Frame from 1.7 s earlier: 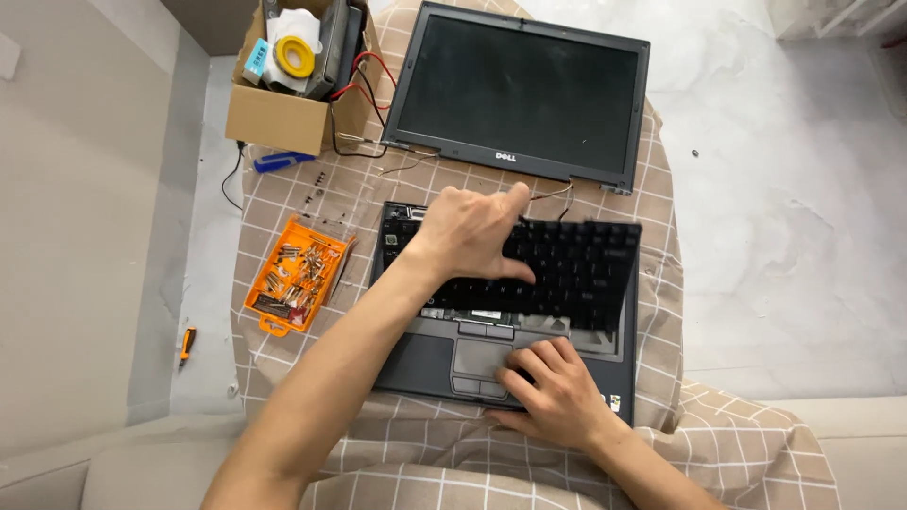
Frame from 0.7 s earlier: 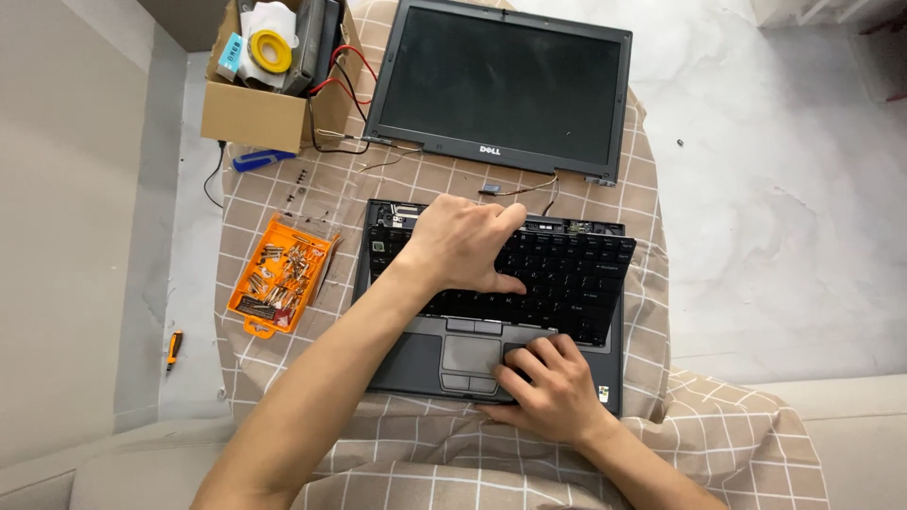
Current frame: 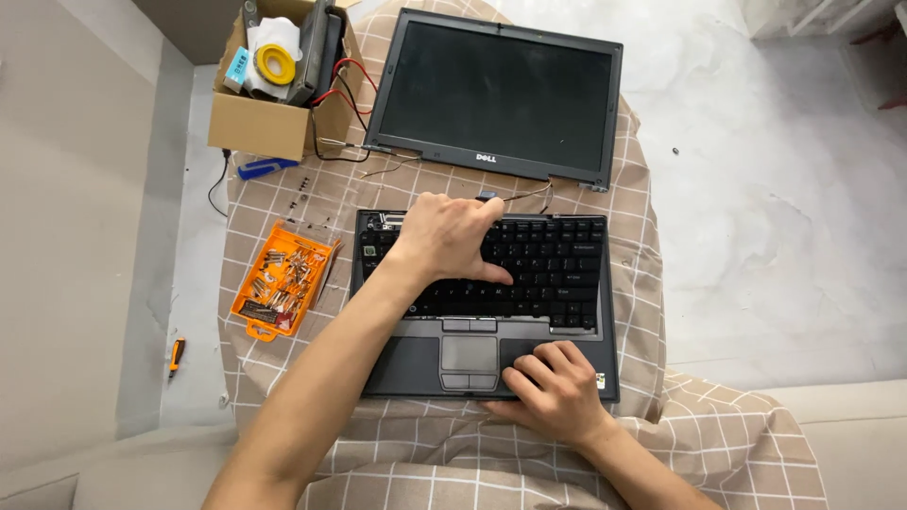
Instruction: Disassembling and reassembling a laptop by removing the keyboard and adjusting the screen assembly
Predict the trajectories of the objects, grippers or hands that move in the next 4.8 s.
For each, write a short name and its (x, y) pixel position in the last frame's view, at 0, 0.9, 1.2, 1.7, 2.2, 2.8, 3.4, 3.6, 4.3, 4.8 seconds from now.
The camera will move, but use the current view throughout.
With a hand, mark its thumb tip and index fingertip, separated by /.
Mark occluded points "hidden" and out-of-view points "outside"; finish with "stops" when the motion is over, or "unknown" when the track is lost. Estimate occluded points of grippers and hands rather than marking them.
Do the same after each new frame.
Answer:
black laptop keyboard: (482, 269) (482, 274) (482, 272) (482, 277) (478, 273) (484, 277) (475, 272) (490, 233) (488, 332) (469, 361)
left hand: (511, 287)/(482, 224) (513, 285)/(484, 219) (520, 272)/(484, 218) (490, 286)/(492, 222) (461, 280)/(486, 223) (454, 271)/(438, 214) (383, 251)/(365, 204) (328, 224)/(337, 197) (356, 244)/(383, 238) (372, 299)/(373, 281)
right hand: (479, 399)/(516, 381) (479, 405)/(516, 367) (477, 411)/(499, 311) (469, 410)/(481, 336) (468, 409)/(450, 280) (473, 404)/(448, 286) (436, 255)/(453, 201) (471, 186)/(491, 178) (446, 275)/(466, 280) (601, 154)/(628, 149)

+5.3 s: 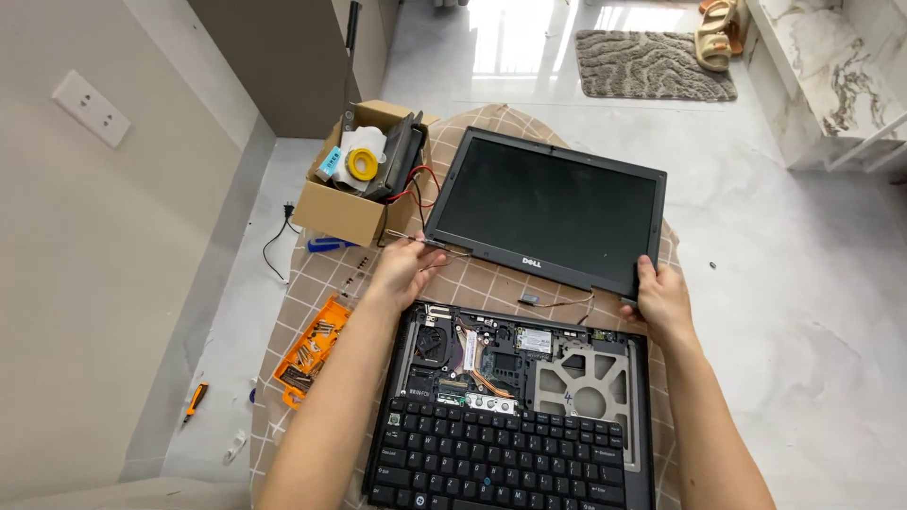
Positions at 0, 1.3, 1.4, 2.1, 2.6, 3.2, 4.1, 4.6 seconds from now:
Dell laptop screen: (548, 207) (573, 222) (573, 228) (480, 166) (476, 192) (490, 193) (564, 244) (549, 260)
left hand: (417, 235)/(425, 235) (405, 279)/(395, 272) (406, 277)/(396, 272) (327, 245)/(354, 243) (300, 281)/(329, 288) (323, 246)/(350, 252) (421, 252)/(431, 232) (418, 274)/(426, 262)
right hand: (643, 258)/(633, 276) (759, 287)/(726, 296) (760, 286)/(726, 296) (673, 290)/(641, 307) (665, 297)/(654, 333) (646, 332)/(641, 322) (645, 346)/(644, 327) (649, 343)/(647, 322)

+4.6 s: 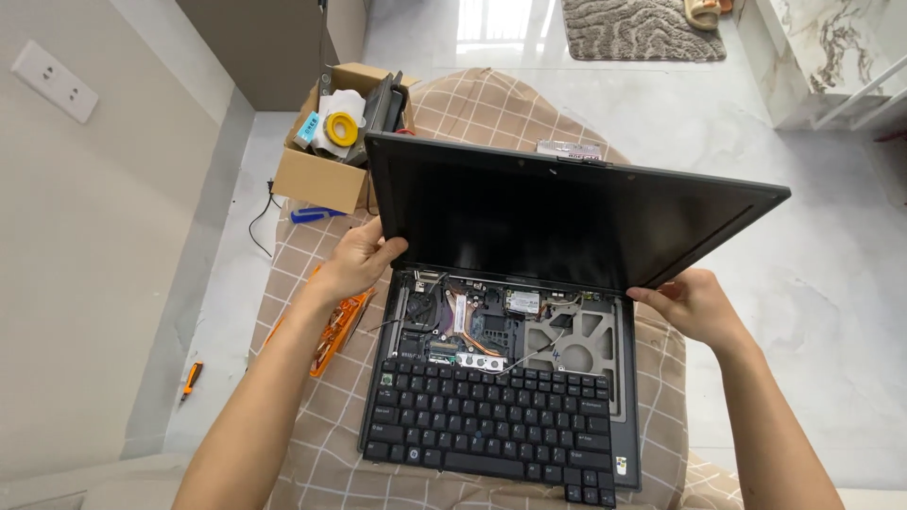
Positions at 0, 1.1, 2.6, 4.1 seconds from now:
left hand: (404, 238)/(412, 226) (400, 245)/(396, 246) (402, 264)/(400, 245) (405, 266)/(394, 264)
right hand: (635, 298)/(633, 278) (692, 248)/(648, 257) (712, 252)/(651, 266) (379, 349)/(397, 289)

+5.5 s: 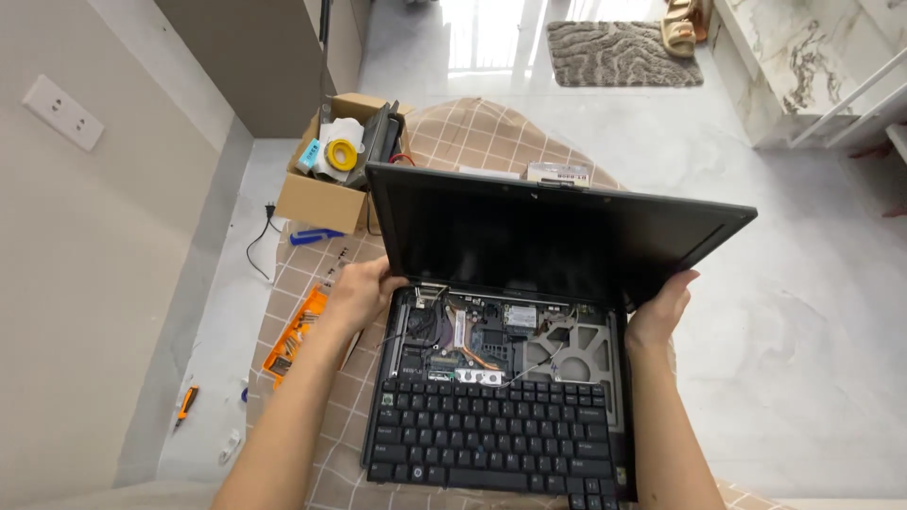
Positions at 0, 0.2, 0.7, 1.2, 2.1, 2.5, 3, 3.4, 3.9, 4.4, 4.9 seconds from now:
Dell laptop screen: (529, 238) (532, 242) (527, 242) (521, 234) (525, 242) (518, 242) (526, 243) (534, 228) (527, 243) (528, 246) (524, 258)
right hand: (704, 271)/(659, 271) (686, 273)/(632, 266) (613, 310)/(625, 295) (622, 302)/(631, 297) (631, 302)/(640, 305) (630, 301)/(640, 304) (622, 307)/(630, 309) (628, 305)/(640, 309) (628, 306)/(637, 305) (625, 306)/(636, 310) (625, 311)/(632, 312)

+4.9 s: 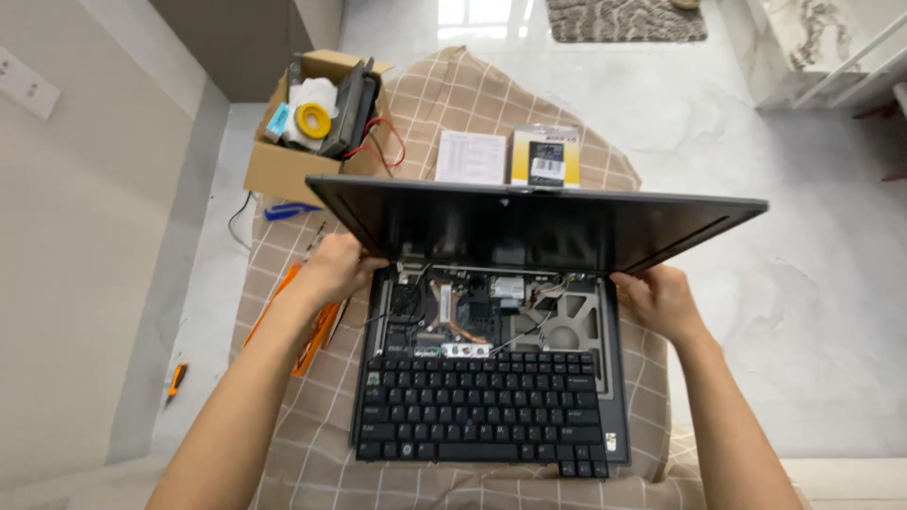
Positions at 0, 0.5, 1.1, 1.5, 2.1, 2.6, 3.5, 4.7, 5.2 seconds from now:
Dell laptop screen: (510, 227) (504, 238) (519, 230) (524, 255) (518, 182) (506, 169) (498, 222) (525, 185) (517, 190)
left hand: (383, 262)/(368, 263) (379, 262)/(367, 266) (386, 265)/(371, 261) (385, 259)/(385, 238) (367, 200)/(382, 191) (367, 180)/(386, 178) (329, 247)/(354, 234) (347, 186)/(383, 174) (353, 205)/(381, 183)
right hand: (614, 278)/(622, 279) (615, 283)/(623, 286) (621, 279)/(631, 278) (669, 268)/(639, 249) (655, 236)/(626, 242) (638, 219)/(610, 225) (699, 225)/(646, 244) (611, 276)/(612, 273) (607, 277)/(622, 283)

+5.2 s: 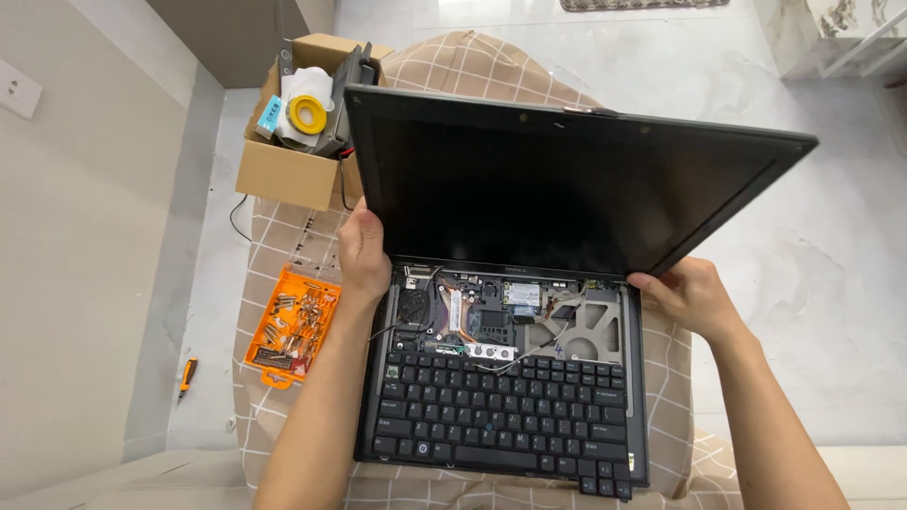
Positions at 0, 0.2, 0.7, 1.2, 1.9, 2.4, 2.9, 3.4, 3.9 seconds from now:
Dell laptop screen: (541, 191) (529, 207) (527, 199) (523, 168) (531, 198) (524, 179) (516, 188) (530, 189) (530, 196)
left hand: (365, 214)/(395, 186) (353, 222)/(391, 197) (349, 201)/(377, 212) (345, 190)/(371, 191) (517, 92)/(455, 112) (370, 217)/(386, 228) (391, 211)/(396, 221) (402, 206)/(411, 213) (443, 299)/(409, 246)
right hand: (634, 281)/(651, 287) (630, 282)/(637, 279) (640, 273)/(635, 268) (662, 228)/(646, 237) (659, 241)/(670, 272) (648, 214)/(657, 224) (633, 217)/(643, 217) (644, 224)/(655, 229) (564, 272)/(577, 229)

